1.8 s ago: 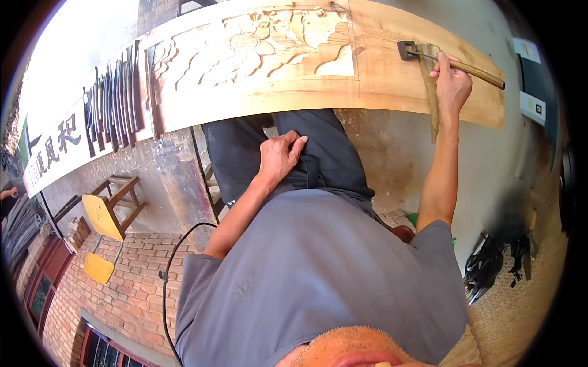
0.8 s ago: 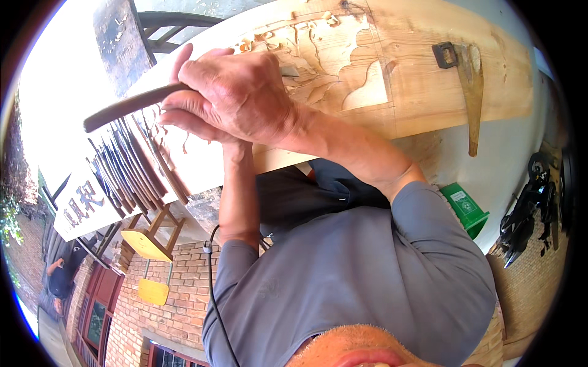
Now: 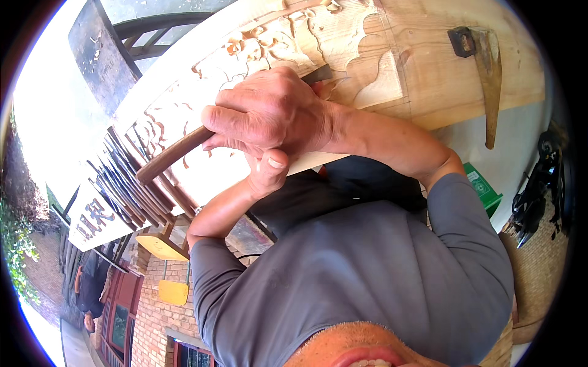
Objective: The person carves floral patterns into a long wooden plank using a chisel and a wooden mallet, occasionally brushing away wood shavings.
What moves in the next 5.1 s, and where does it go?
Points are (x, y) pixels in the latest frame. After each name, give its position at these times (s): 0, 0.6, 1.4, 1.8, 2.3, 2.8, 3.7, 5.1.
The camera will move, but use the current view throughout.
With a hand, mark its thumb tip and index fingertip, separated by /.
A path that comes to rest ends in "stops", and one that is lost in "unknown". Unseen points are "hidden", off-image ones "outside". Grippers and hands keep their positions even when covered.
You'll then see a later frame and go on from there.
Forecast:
flat chisel with long wooden handle: (230, 119) (222, 107) (240, 116) (243, 116) (252, 136) (254, 143) (311, 147) (510, 112)
left hand: (258, 160)/(286, 94) (289, 149)/(251, 92) (318, 146)/(273, 104) (327, 145)/(283, 103) (277, 171)/(224, 99) (290, 163)/(235, 93) (322, 197)/(289, 116) (403, 136)/(398, 108)
right hand: (216, 145)/(215, 126) (210, 126)/(221, 103) (224, 146)/(237, 116) (233, 146)/(248, 116) (240, 163)/(240, 140) (258, 154)/(246, 144) (299, 152)/(315, 138) (541, 99)/(495, 78)

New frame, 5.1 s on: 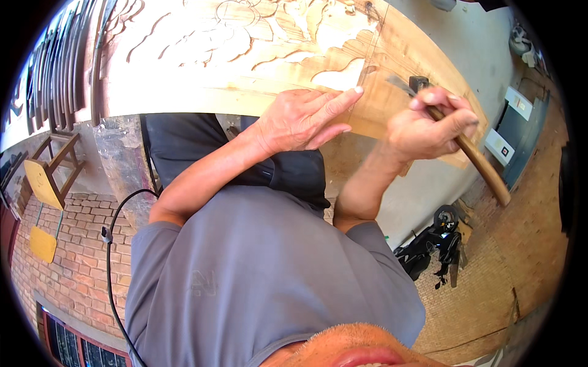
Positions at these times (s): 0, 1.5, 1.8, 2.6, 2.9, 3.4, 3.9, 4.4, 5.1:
flat chisel with long wooden handle: (448, 127) (392, 105) (409, 68) (401, 126) (322, 53) outside outside outside outside
left hand: (343, 125)/(356, 96) (345, 116)/(347, 59) (353, 112)/(353, 53) (330, 95)/(346, 77) (322, 88)/(326, 84) outside outside outside outside
right hand: (479, 122)/(444, 105) (421, 87)/(380, 104) (430, 34)/(398, 67) (449, 124)/(397, 119) (295, 45)/(326, 30) outside outside outside outside

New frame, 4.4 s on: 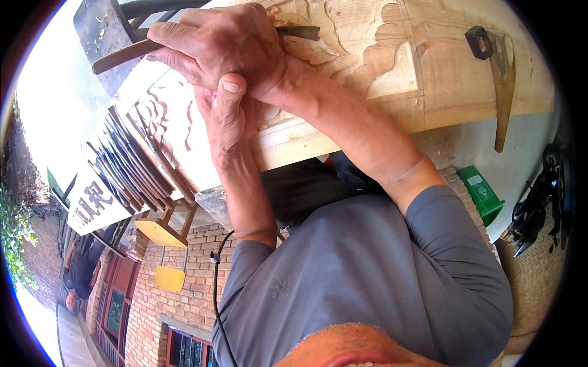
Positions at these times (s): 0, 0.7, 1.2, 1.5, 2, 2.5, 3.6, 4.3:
flat chisel with long wooden handle: (206, 37) (213, 31) (217, 33) (214, 32) (220, 26) (219, 52) (227, 36) (227, 38)
left hand: (226, 85)/(217, 27) (232, 76)/(222, 28) (244, 79)/(228, 33) (238, 81)/(218, 28) (244, 67)/(231, 32) (245, 95)/(204, 41) (267, 82)/(242, 37) (256, 90)/(226, 38)
right hand: (155, 58)/(162, 37) (168, 41)/(189, 31) (172, 58)/(182, 36) (168, 55)/(177, 34) (176, 32)/(191, 16) (178, 80)/(171, 49) (183, 59)/(196, 38) (184, 59)/(183, 32)

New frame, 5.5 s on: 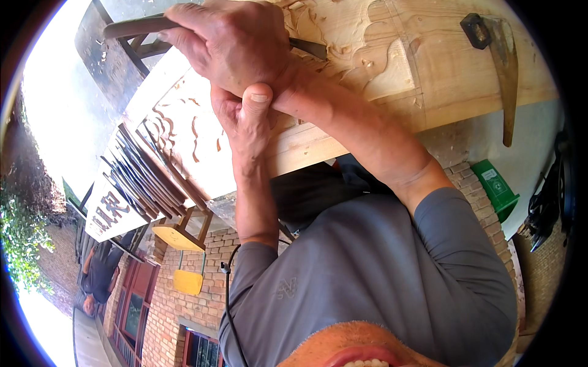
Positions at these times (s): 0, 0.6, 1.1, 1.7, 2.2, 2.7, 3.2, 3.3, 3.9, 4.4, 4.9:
flat chisel with long wooden handle: (216, 25) (206, 35) (219, 29) (207, 95) (206, 92) (203, 25) (210, 21) (208, 22) (243, 23) (429, 14) outside
left hand: (257, 93)/(239, 45) (256, 103)/(223, 47) (261, 94)/(231, 47) (225, 153)/(203, 99) (212, 146)/(192, 102) (206, 81)/(188, 33) (237, 84)/(186, 38) (238, 82)/(185, 39) (249, 59)/(193, 24) (198, 72)/(203, 47) (399, 95)/(403, 68)
right hand: (170, 34)/(185, 23) (158, 55)/(173, 37) (175, 33)/(191, 29) (177, 124)/(160, 102) (177, 127)/(165, 108) (163, 39)/(176, 32) (176, 29)/(171, 3) (175, 28)/outside (190, 33)/(205, 9) outside unknown

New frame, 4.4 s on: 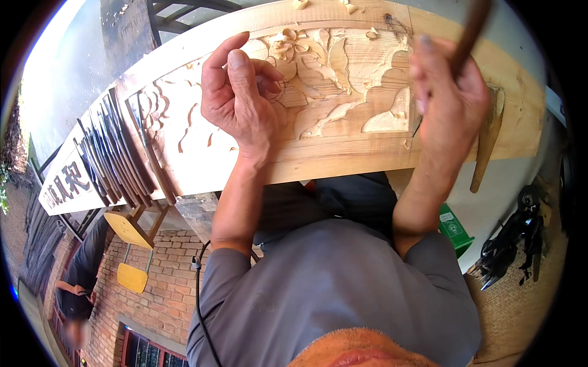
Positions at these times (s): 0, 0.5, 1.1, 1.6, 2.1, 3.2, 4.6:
flat chisel with long wooden handle: (447, 78) (446, 55) (455, 95) (293, 141) (292, 134) (283, 134) (354, 179)
left hand: (228, 59)/(238, 37) (396, 132)/(409, 112) (369, 136)/(376, 112) (164, 221)/(211, 143) (199, 217)/(251, 154) (208, 202)/(256, 124) (219, 121)/(214, 105)
right hand: (420, 38)/(403, 45) (515, 72)/(473, 51) (524, 128)/(457, 68) (260, 189)/(284, 147) (262, 195)/(283, 162) (252, 159)/(279, 148) (310, 195)/(348, 191)

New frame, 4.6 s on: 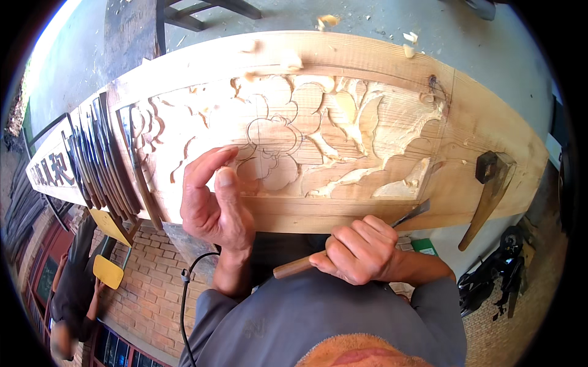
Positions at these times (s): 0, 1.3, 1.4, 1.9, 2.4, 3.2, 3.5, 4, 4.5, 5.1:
flat chisel with long wooden handle: (356, 243) (406, 303) (408, 292) (201, 99) (194, 93) (196, 67) (212, 64) (229, 62) (225, 74) (250, 79)
left hand: (225, 167)/(222, 143) (392, 268)/(414, 266) (395, 264)/(418, 253) (164, 199)/(189, 75) (186, 190)/(209, 68) (229, 205)/(230, 70) (252, 155)/(229, 64) (258, 140)/(238, 71) unknown
right hand: (309, 253)/(347, 253) (412, 353)/(408, 301) (417, 342)/(415, 291) (141, 140)/(172, 116) (141, 112)/(162, 95) (128, 88)/(160, 67) (146, 76)/(173, 69) (169, 63)/(194, 62) (162, 73)/(188, 68) (214, 63)/(219, 50)

